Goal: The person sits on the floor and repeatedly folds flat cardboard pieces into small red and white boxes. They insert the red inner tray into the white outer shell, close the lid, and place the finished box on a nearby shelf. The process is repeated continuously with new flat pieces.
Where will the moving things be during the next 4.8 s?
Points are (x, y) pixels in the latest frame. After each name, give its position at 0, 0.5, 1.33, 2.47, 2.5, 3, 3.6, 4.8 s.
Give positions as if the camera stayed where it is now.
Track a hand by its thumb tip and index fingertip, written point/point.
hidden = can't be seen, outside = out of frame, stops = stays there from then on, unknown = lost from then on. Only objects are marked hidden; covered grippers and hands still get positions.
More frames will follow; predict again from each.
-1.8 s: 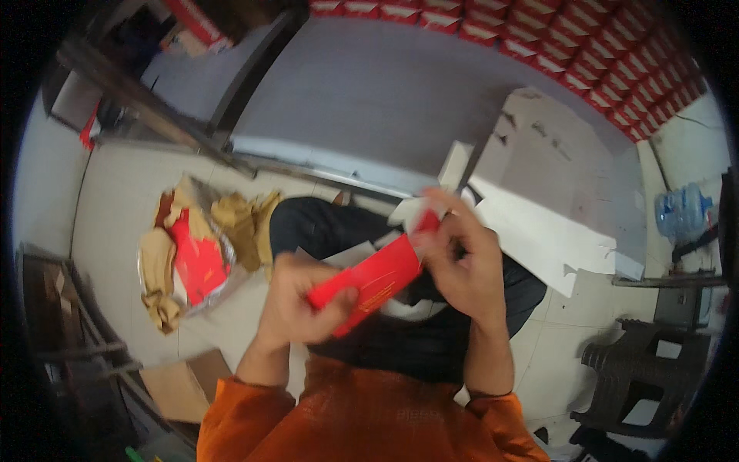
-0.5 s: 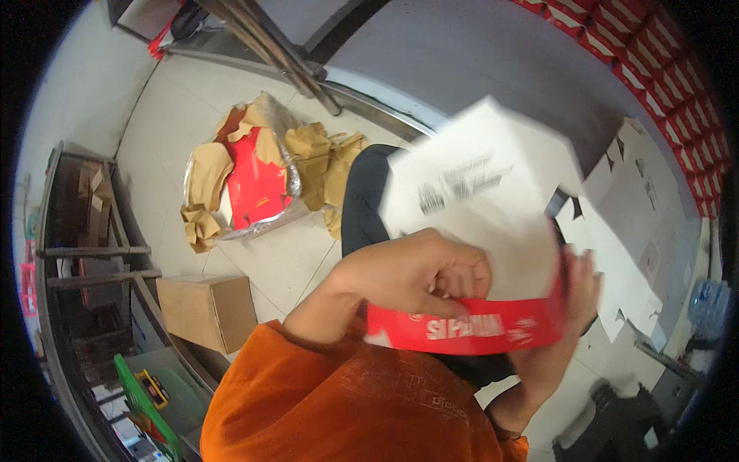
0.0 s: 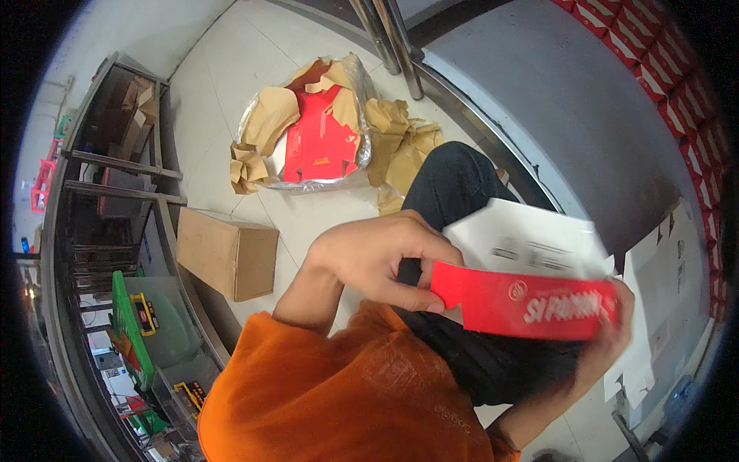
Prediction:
red and white folding box: (525, 277) (510, 295) (564, 290) (589, 300) (588, 296) (516, 319) (513, 318) (477, 310)
left hand: (453, 314)/(478, 292) (495, 330)/(495, 325) (574, 289)/(579, 277) (461, 311)/(534, 226) (467, 326)/(534, 223) (502, 289)/(551, 247) (494, 309)/(529, 243) (471, 344)/(518, 295)
right hand: (588, 310)/(622, 280) (537, 341)/(543, 345) (550, 346)/(588, 321) (634, 333)/(625, 310) (628, 329)/(626, 304) (586, 310)/(604, 255) (539, 289)/(552, 261) (511, 369)/(530, 312)

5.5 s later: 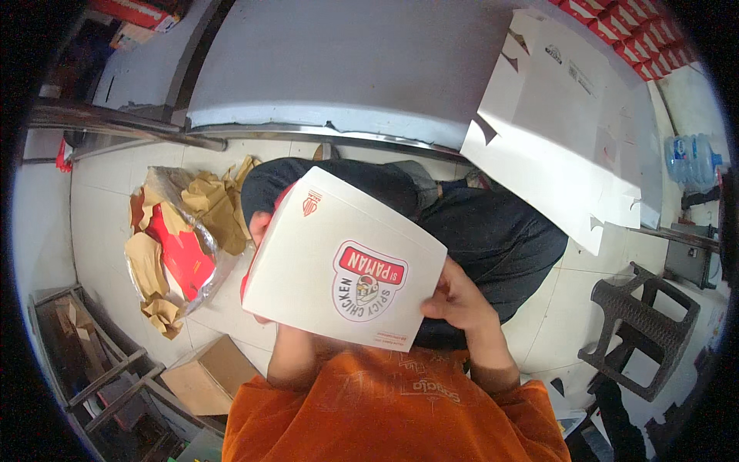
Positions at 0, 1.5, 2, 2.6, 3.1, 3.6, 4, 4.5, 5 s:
red and white folding box: (344, 261) (322, 221) hidden hidden hidden hidden hidden hidden hidden
red and white folding box: hidden hidden hidden hidden (582, 133) (573, 128) (583, 132) (588, 73) (400, 257)
left hand: (251, 238)/(312, 198) (303, 131)/(347, 135) (336, 144)/(364, 120) (320, 147)/(347, 123) (469, 164)/(472, 126) (614, 189)/(583, 159) (604, 170)/(589, 165) (609, 194)/(609, 135) (361, 290)/(343, 298)
right hand: (417, 289)/(421, 231) (361, 218)/(313, 183) unknown

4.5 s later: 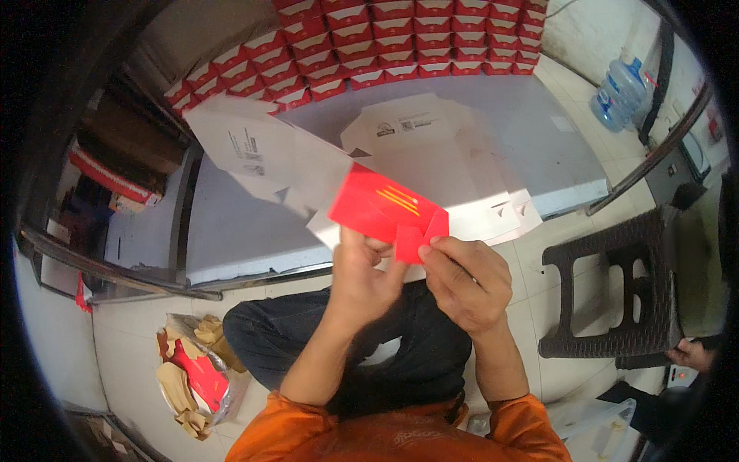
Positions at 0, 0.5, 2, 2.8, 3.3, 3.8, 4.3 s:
red and white folding box: (329, 185) (296, 336) (338, 326) (336, 331) (320, 313) (357, 316) (353, 314)
left hand: (406, 239)/(379, 203) (287, 360)/(280, 367) (324, 328)/(323, 330) (327, 365)/(333, 364) (309, 337)/(312, 323) (364, 310)/(367, 297) (369, 322)/(365, 289)
right hand: (429, 267)/(429, 251) (307, 338)/(312, 316) (343, 375)/(332, 313) (340, 357)/(341, 343) (332, 370)/(322, 347) (387, 319)/(384, 295) (388, 331)/(378, 288)

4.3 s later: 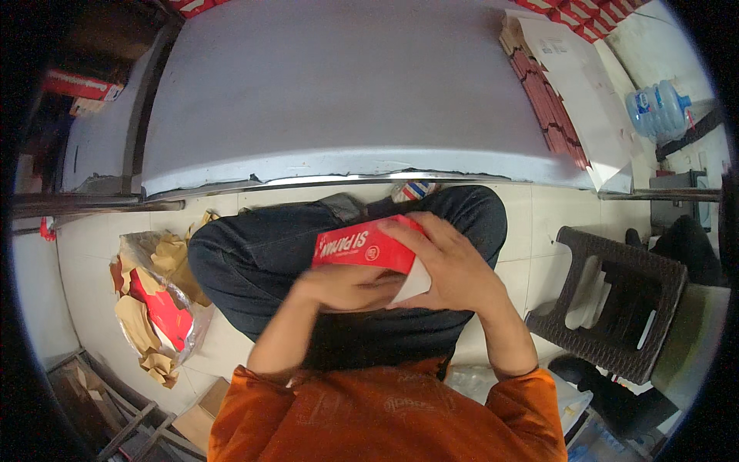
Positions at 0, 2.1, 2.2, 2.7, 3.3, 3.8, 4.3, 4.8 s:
small batch of flat box blanks: hidden hidden hidden hidden (585, 81) (589, 78) (588, 80) (572, 44)
left hand: (392, 272)/(390, 224) (245, 204)/(302, 199) (250, 203)/(301, 197) (254, 204)/(284, 190) (264, 202)/(283, 188) (272, 207)/(288, 189) (275, 208)/(289, 191) (307, 224)/(319, 205)
right hand: (409, 283)/(408, 226) outside unknown

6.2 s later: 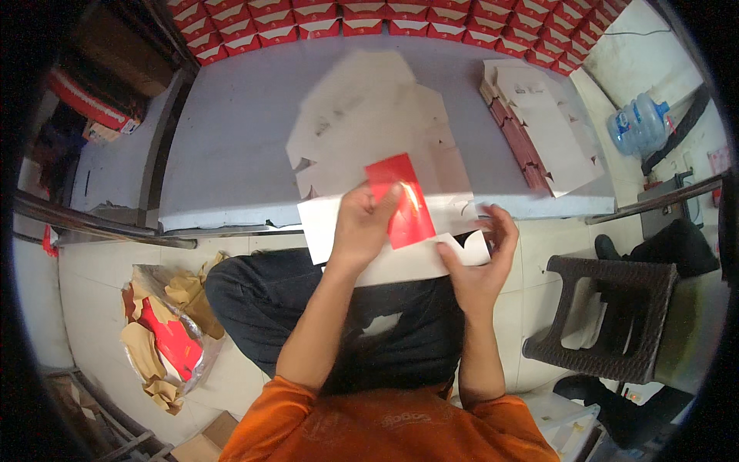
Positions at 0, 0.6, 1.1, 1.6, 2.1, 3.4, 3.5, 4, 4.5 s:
red and white folding box: (375, 162) (309, 248) (362, 302) (341, 349) (358, 337) (384, 329) (388, 308) (370, 302) (364, 329)
left hand: (394, 184)/(403, 193) (382, 302)/(358, 273) (361, 371)/(360, 361) (335, 368)/(322, 371) (363, 393)/(366, 371) (393, 307)/(394, 293) (393, 297)/(390, 281) (296, 349)/(301, 274) (362, 365)/(346, 271)
right hand: (443, 239)/(474, 215) (393, 317)/(392, 301) (407, 321)/(404, 296) (370, 378)/(368, 342) (383, 369)/(390, 321) (415, 312)/(417, 278) (428, 306)/(432, 268) (436, 283)/(431, 265) (385, 338)/(387, 311)

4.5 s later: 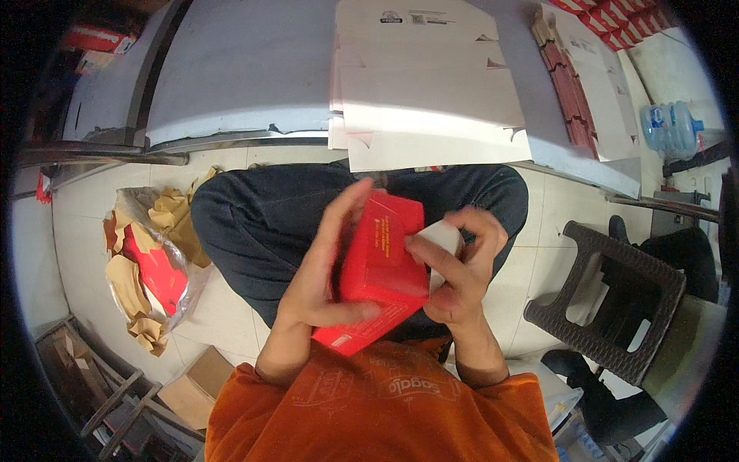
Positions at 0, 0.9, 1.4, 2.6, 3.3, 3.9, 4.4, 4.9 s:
red and white folding box: (383, 268) (396, 229) (227, 227) hidden hidden hidden hidden hidden
red and white folding box: (430, 87) (430, 87) (430, 87) (428, 71) (480, 52) (402, 44) (393, 214) (439, 197)
left hand: (378, 315)/(368, 191) (343, 226)/(322, 188) (244, 127)/(302, 140) (411, 133)/(406, 121) (488, 93)/(477, 89) (472, 163)/(466, 116) (380, 249)/(351, 268) (320, 347)/(333, 289)
right hand: (406, 282)/(413, 248) (449, 235)/(468, 197) (223, 171)/(174, 169) (494, 125)/(508, 121) (497, 161)/(556, 145) (488, 197)/(502, 180) (444, 233)/(463, 193) (464, 294)/(511, 188)

